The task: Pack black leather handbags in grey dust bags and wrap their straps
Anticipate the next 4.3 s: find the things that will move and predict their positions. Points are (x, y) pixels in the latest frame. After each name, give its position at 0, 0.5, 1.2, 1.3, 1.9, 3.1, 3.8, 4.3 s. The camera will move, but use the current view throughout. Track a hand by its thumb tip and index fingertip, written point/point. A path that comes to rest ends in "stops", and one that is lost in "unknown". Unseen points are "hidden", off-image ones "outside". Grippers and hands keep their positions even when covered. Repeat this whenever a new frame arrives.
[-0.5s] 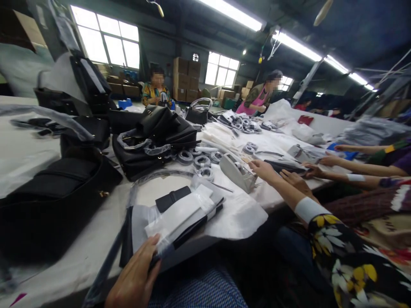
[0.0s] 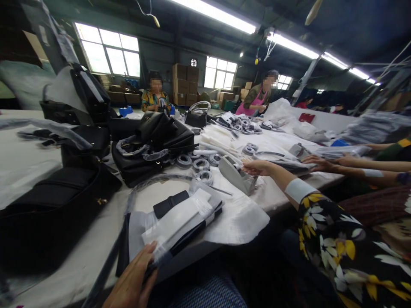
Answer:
black handbag wrapped in white sheet: (173, 222) (173, 221) (172, 223) (172, 223) (158, 226) (166, 226) (168, 226) (176, 224)
piece of clear tape: (250, 174) (261, 186) (266, 186) (263, 189) (149, 239) (149, 234) (152, 240) (162, 247)
left hand: (153, 267)/(155, 246) (154, 268)/(155, 245) (154, 271)/(155, 248) (154, 271)/(155, 249) (146, 266)/(155, 253) (147, 268)/(157, 262) (145, 269)/(157, 264) (120, 260)/(122, 244)
right hand: (241, 161)/(243, 164) (267, 183)/(267, 186) (273, 190)/(270, 189) (271, 194)/(266, 193) (160, 241)/(164, 241) (150, 224)/(152, 213) (145, 229)/(143, 210) (183, 180)/(187, 180)

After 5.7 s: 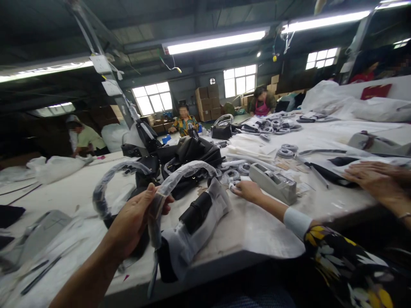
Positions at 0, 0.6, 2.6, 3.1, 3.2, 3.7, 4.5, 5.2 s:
black handbag wrapped in white sheet: (194, 229) (190, 245) (194, 219) (192, 227) (192, 227) (190, 230) (185, 244) (181, 243)
coiled strap in plastic: (234, 186) (188, 194) (180, 183) (184, 183) (182, 182) (182, 185) (190, 183) (186, 184)
small protective plastic wrap strip: hidden hidden (228, 187) (227, 192) (227, 191) (231, 188) (188, 191) (190, 200)
left hand: (156, 185)/(167, 196) (181, 189)/(178, 186) (173, 182)/(175, 185) (178, 182)/(181, 186) (178, 183)/(180, 186) (175, 182)/(177, 191) (181, 187)/(186, 197) (178, 187)/(183, 188)
right hand: (232, 189)/(237, 192) (180, 207)/(184, 201) (229, 186)/(231, 184) (230, 198)/(233, 195) (230, 198)/(232, 195) (229, 190)/(230, 189) (182, 200)/(183, 204) (179, 184)/(176, 189)

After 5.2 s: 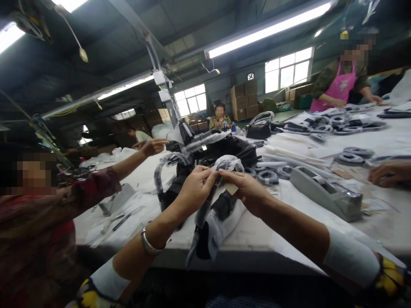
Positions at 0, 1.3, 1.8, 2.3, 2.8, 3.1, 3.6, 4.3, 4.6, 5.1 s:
black handbag wrapped in white sheet: (218, 218) (217, 227) (216, 227) (216, 226) (228, 221) (230, 224) (226, 222) (227, 223) (229, 220) (225, 222)
coiled strap in plastic: (225, 171) hidden hidden (225, 171) (232, 172) (234, 174) (228, 173) stops
small protective plastic wrap strip: (227, 186) hidden hidden (213, 193) (212, 180) (213, 175) (209, 187) (213, 176) (212, 178) (210, 181)

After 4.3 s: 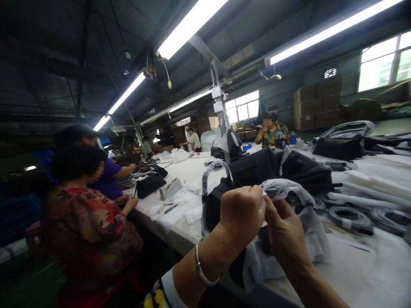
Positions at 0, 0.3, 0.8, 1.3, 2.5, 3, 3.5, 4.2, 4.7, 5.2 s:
black handbag wrapped in white sheet: (276, 252) (278, 250) (274, 250) (278, 252) (277, 253) (284, 244) (286, 243) (281, 244) (268, 244) (264, 245)
coiled strap in plastic: (286, 197) (286, 198) (286, 198) (287, 197) (287, 197) (276, 198) (275, 200) (277, 199) (286, 199) (284, 199)
small protective plastic wrap strip: (264, 195) (262, 196) (260, 199) (263, 196) (261, 200) (262, 202) (263, 201) (263, 202) (272, 210) (270, 209)
piece of clear tape: hidden hidden hidden hidden hidden hidden outside outside (277, 216) (274, 210)
left hand: (260, 196)/(260, 200) (261, 200)/(261, 203) (259, 197)/(266, 195) (255, 197)/(257, 201) (269, 200)/(265, 198) (274, 203)/(261, 195) (275, 204)/(261, 196) (273, 202)/(263, 197) (278, 209)/(273, 204) (277, 213)/(273, 206)
right hand: (264, 198)/(260, 197) (263, 197)/(260, 198) (266, 198)/(261, 196) (266, 199)/(262, 198) (271, 202)/(265, 203) outside outside outside (286, 214)/(282, 218) (276, 209)/(282, 225)

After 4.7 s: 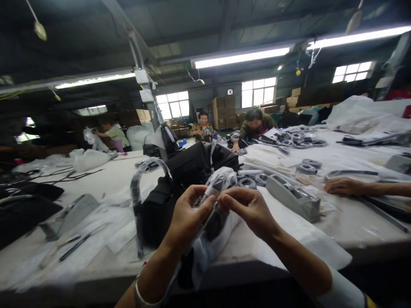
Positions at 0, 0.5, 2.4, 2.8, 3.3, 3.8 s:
black handbag wrapped in white sheet: (211, 235) (207, 237) (218, 232) (211, 233) (216, 229) (215, 209)
coiled strap in plastic: (220, 185) (218, 185) (225, 184) (221, 183) (219, 180) (227, 171)
small protective plastic wrap strip: (211, 198) (208, 199) (215, 197) (208, 198) (205, 203) (205, 190)
piece of clear tape: (215, 203) (211, 198) (218, 193) (211, 194) hidden hidden
left hand: (215, 196)/(211, 192) (214, 200)/(210, 194) (215, 196)/(210, 192) (211, 193)/(208, 192) (183, 216)/(178, 201) (198, 218)/(195, 203)
right hand: (222, 199)/(219, 203) (214, 196)/(219, 210) (219, 196)/(223, 190) (218, 191)/(217, 183) (213, 178)/(216, 171) (223, 177)/(227, 169)

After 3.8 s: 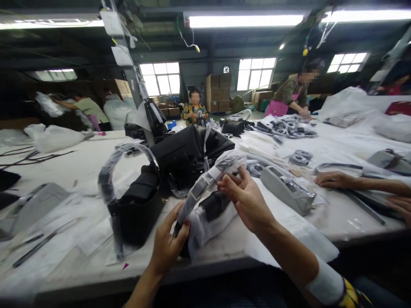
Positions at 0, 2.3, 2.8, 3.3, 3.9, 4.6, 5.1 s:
black handbag wrapped in white sheet: (212, 214) (221, 207) stops
black handbag with plastic-wrapped handle: (138, 208) (143, 195) (153, 191) stops
coiled strap in plastic: (230, 169) hidden hidden (239, 171) stops
small protective plastic wrap strip: (199, 188) (209, 187) stops
paper hang tag with string: hidden hidden hidden hidden (122, 191) (153, 236) (206, 237)
left hand: (189, 220)/(186, 201) (174, 184)/(169, 175) (142, 232)/(141, 233) (141, 218)/(139, 217) (116, 180)/(115, 184) (135, 173)/(138, 179) (186, 191)/(186, 191)

